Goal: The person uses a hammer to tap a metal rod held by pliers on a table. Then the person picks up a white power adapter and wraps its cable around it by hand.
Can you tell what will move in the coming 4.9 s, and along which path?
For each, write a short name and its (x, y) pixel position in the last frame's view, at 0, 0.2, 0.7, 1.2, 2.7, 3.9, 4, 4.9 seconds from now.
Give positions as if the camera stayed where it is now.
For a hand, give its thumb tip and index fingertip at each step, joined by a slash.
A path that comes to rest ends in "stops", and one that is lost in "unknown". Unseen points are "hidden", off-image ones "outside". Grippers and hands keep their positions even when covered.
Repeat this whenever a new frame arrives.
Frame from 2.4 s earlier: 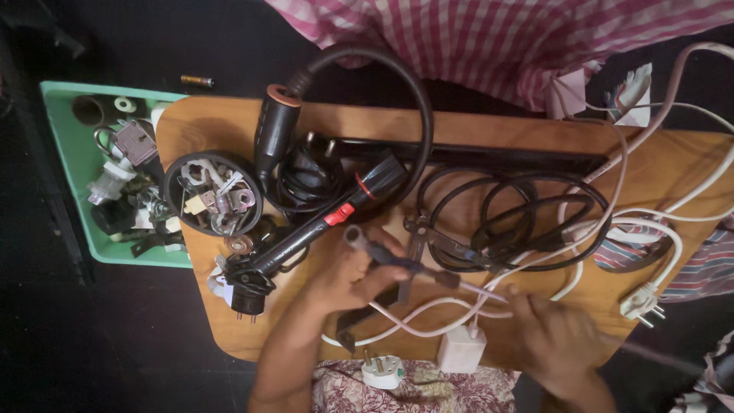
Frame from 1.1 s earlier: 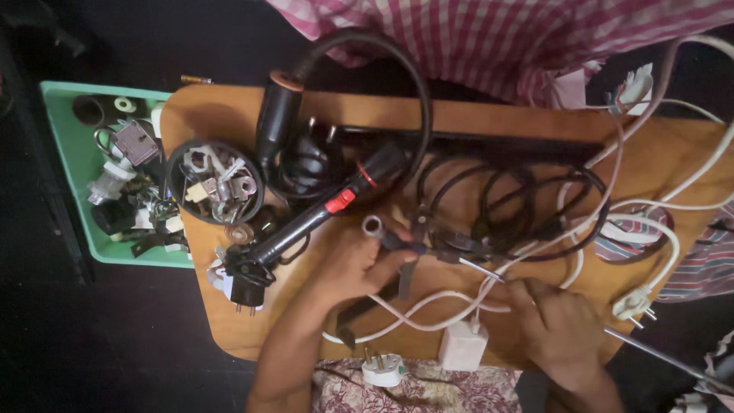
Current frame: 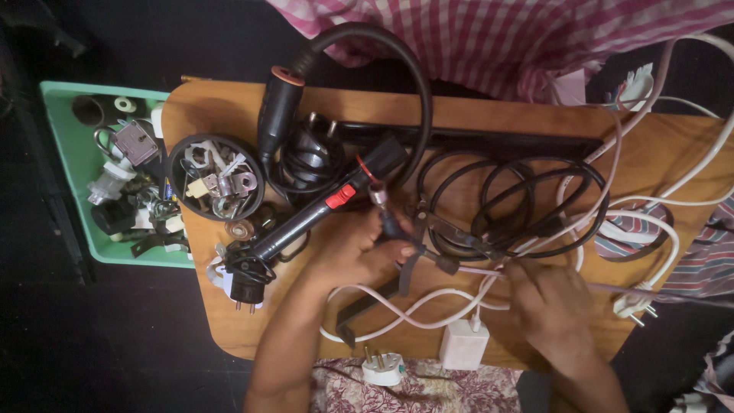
Y-shaped socket wrench: (404, 237) (404, 244) (404, 238) (377, 252) (353, 248) (347, 258) stops
thin metal rod: (596, 288) (562, 306) (580, 304) (586, 282) (542, 272) (541, 267) (540, 267) (583, 283)
hinged metal bracket: (420, 220) (420, 220) (420, 220) (420, 220) (420, 220) (420, 220) (419, 217) (350, 217)
left hand: (407, 252)/(402, 236) (409, 257)/(407, 238) (408, 253)/(405, 241) (385, 251)/(364, 236) (387, 244)/(383, 229) (407, 298)/(387, 286) (416, 289)/(398, 264) (318, 248)/(308, 227)
right hand: (517, 288)/(512, 268) (504, 284)/(496, 267) (514, 298)/(508, 285) (560, 253)/(565, 242) (490, 236)/(505, 230) (493, 236)/(504, 230) (497, 239)/(504, 233) (550, 278)/(541, 271)

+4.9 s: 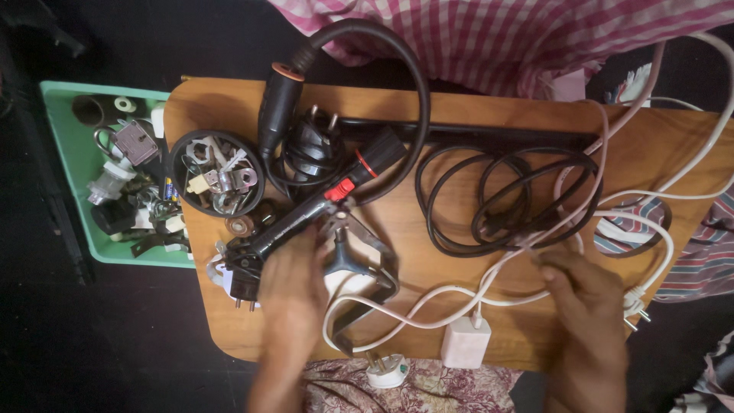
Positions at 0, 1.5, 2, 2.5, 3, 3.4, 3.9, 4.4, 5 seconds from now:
thin metal rod: (579, 287) (562, 291) (566, 288) (563, 273) (537, 284) stops
white power adapter with cable: (466, 342) (466, 342) (479, 342) (323, 349) (398, 278) (334, 276) (216, 289) (369, 343) (328, 260)
left hand: (317, 251)/(307, 230) (437, 337)/(448, 317) (478, 373)/(502, 345) (279, 394)/(349, 318) (370, 327)/(424, 269) (357, 312)/(409, 266) (179, 317)/(243, 287) (363, 378)/(411, 340) (290, 274)/(357, 260)
right hand: (547, 282)/(538, 275) (528, 286)/(520, 278) (523, 274)/(521, 261) (532, 254)/(527, 240) (489, 289)/(493, 265) (466, 358)/(460, 342) (454, 374)/(446, 352) (481, 394)/(470, 373) (448, 331)/(457, 317)

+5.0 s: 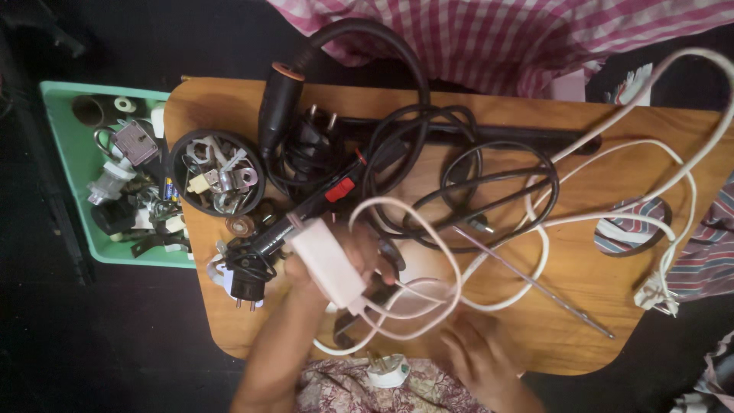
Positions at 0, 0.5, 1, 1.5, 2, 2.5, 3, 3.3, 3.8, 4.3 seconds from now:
white power adapter with cable: (328, 263) (330, 262) (332, 261) (319, 243) (327, 244) (333, 245) (340, 243) (343, 242) (358, 255) (355, 274)
left hand: (290, 276)/(357, 262) (285, 267)/(356, 259) (295, 276)/(360, 255) (281, 261)/(346, 235) (293, 265)/(353, 233) (303, 267)/(361, 232) (313, 264)/(367, 226) (320, 265)/(368, 225) (343, 287)/(384, 232) (349, 270)/(380, 230)
right hand: (449, 333)/(457, 318) (441, 308)/(455, 306) (457, 384)/(444, 366) (475, 332)/(463, 304) (467, 355)/(473, 358) (425, 348)/(420, 336) (442, 339)/(436, 322) (452, 345)/(451, 327) (468, 380)/(476, 344) (405, 330)/(413, 288)

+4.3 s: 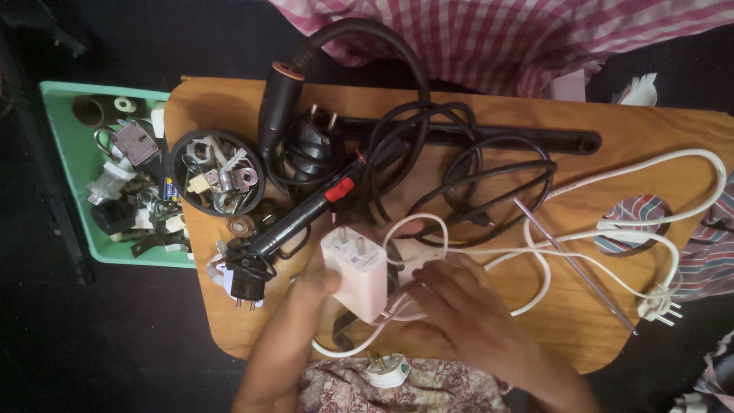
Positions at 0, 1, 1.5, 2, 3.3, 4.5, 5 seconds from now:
white power adapter with cable: (356, 273) (311, 242) (438, 312) (437, 300) (445, 333) (442, 297) (442, 338)
left hand: (350, 270)/(380, 230) (322, 272)/(325, 211) (409, 333)/(449, 286) (402, 311)/(420, 291) (414, 334)/(434, 310) (413, 319)/(436, 290) (401, 348)/(421, 310)
right hand: (405, 330)/(414, 288) (458, 320)/(457, 301) (481, 353)/(492, 345) (481, 267)/(475, 255) (460, 308)/(460, 279) (450, 327)/(442, 302) (443, 308)/(446, 278)

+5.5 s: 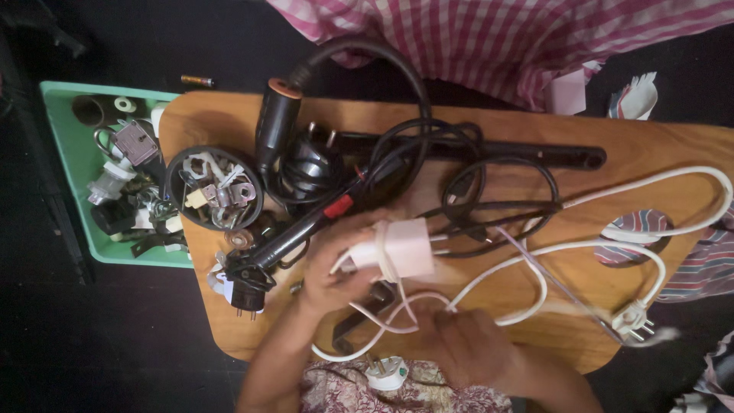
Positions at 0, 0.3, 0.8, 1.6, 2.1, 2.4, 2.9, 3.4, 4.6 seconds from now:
white power adapter with cable: (401, 249) (400, 254) (396, 257) (439, 333) (424, 298) (435, 270) (445, 273) (455, 328) (442, 283)
left hand: (379, 272)/(368, 233) (374, 270)/(370, 228) (376, 272)/(373, 228) (408, 338)/(435, 308) (401, 327)/(405, 267) (425, 313)/(412, 260) (427, 312)/(435, 263) (416, 355)/(441, 294) (416, 320)/(432, 266)
right hand: (446, 337)/(435, 306) (455, 352)/(436, 326) (487, 366)/(450, 334) (463, 326)/(456, 308) (430, 326)/(426, 307) (444, 342)/(430, 312) (482, 364)/(459, 321) (461, 279)/(461, 260) (428, 330)/(442, 316)

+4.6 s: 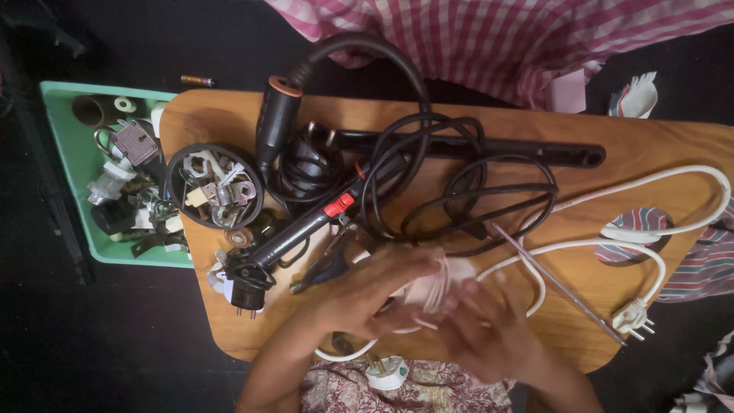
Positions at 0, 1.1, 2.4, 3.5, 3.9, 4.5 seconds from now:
white power adapter with cable: (442, 283) (434, 258) (447, 251) (442, 242) (447, 250) (448, 241)
left hand: (415, 320)/(432, 267) (428, 283)/(428, 229) (439, 267)/(441, 224) (444, 267)/(440, 218) (448, 283)/(446, 229) (438, 272)/(434, 229)
right hand: (428, 331)/(442, 317) (449, 281)/(465, 269) (443, 298)/(468, 274) (462, 274)/(462, 256) (469, 279)/(471, 261) (472, 256)/(474, 243)

